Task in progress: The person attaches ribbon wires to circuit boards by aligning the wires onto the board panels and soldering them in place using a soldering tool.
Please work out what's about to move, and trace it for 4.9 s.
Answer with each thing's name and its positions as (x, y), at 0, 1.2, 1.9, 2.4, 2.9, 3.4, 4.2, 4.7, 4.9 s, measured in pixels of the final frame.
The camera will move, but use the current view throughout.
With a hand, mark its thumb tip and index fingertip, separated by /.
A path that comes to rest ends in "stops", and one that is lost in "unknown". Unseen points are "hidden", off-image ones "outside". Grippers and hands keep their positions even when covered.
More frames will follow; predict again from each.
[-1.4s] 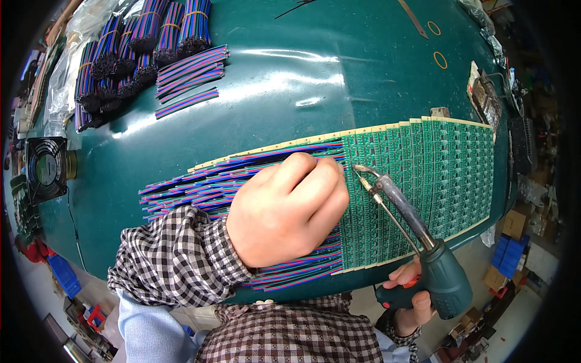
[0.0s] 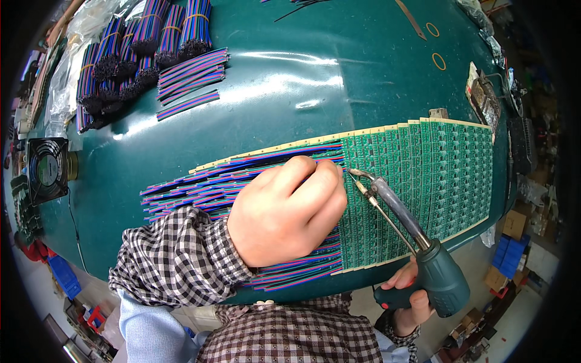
dark green soldering gun: (438, 268) (468, 258) (475, 274) (462, 271) (465, 264) (461, 264) (443, 277) stops
multicolored ribbon wire: (188, 102) (188, 102) (212, 103) (204, 105) (202, 126) (342, 181) stops
right hand: (418, 294)/(413, 251) (468, 273)/(452, 241) (474, 285)/(461, 256) (460, 288)/(443, 256) (466, 280)/(447, 248) (458, 286)/(440, 248) (429, 303)/(421, 262) (425, 301)/(411, 271) (421, 302)/(407, 273)

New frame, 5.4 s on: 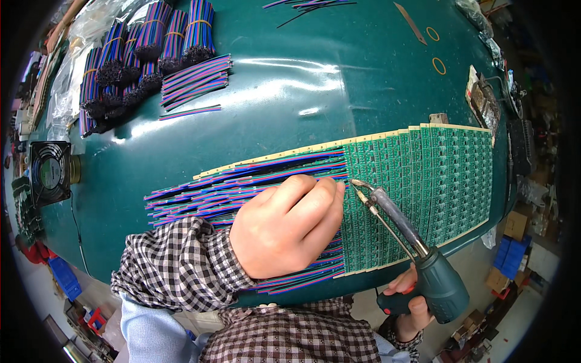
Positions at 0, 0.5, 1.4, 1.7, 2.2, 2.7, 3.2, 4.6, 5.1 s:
right hand: (420, 300)/(417, 259) (426, 302)/(423, 260) (422, 304)/(418, 262) (421, 303)/(416, 261) (422, 303)/(418, 263) (423, 304)/(418, 263) (419, 304)/(410, 270) stops

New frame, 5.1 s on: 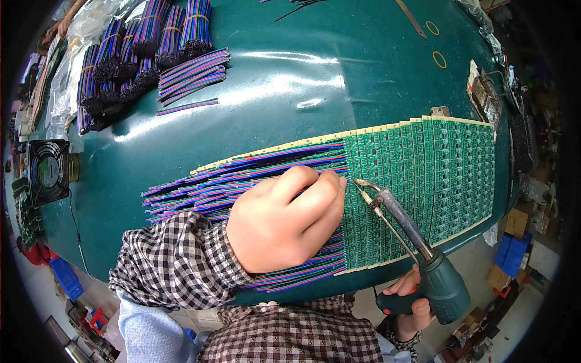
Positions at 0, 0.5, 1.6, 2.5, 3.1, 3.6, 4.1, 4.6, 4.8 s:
dark green soldering gun: (438, 278) (437, 278) (456, 261) (464, 217) (463, 212) (455, 240) (451, 255) (475, 263) (482, 258)
multicolored ribbon wire: (187, 107) (187, 107) (187, 107) hidden hidden hidden (188, 114) (182, 116) (236, 137)
right hand: (424, 303)/(412, 269) (422, 304)/(404, 281) (454, 283)/(437, 242) (460, 256)/(437, 217) (460, 242)/(428, 232) (459, 251)/(445, 220) (452, 272)/(436, 234) (474, 286)/(457, 248) (482, 285)/(461, 247)

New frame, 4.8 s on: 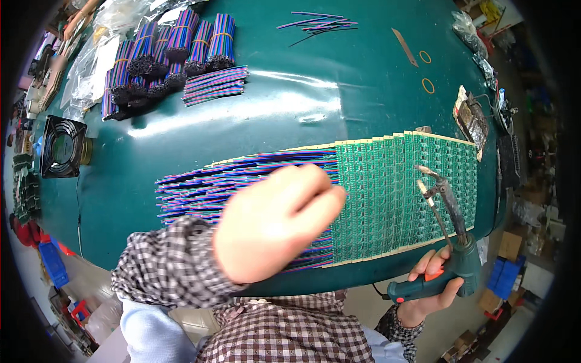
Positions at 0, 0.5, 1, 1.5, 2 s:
dark green soldering gun: (464, 259) (447, 271) (434, 275) (429, 272) (443, 257)
multicolored ribbon wire: (254, 131) (339, 183) (338, 183) (337, 181) hidden
left hand: (307, 208)/(333, 190) (322, 213)/(337, 189) (320, 214)/(333, 190) (319, 215)/(332, 190) (320, 220)/(333, 193)
right hand: (464, 284)/(444, 250) (440, 296)/(427, 260) (419, 297)/(413, 262) (415, 293)/(410, 258) (437, 280)/(420, 249)

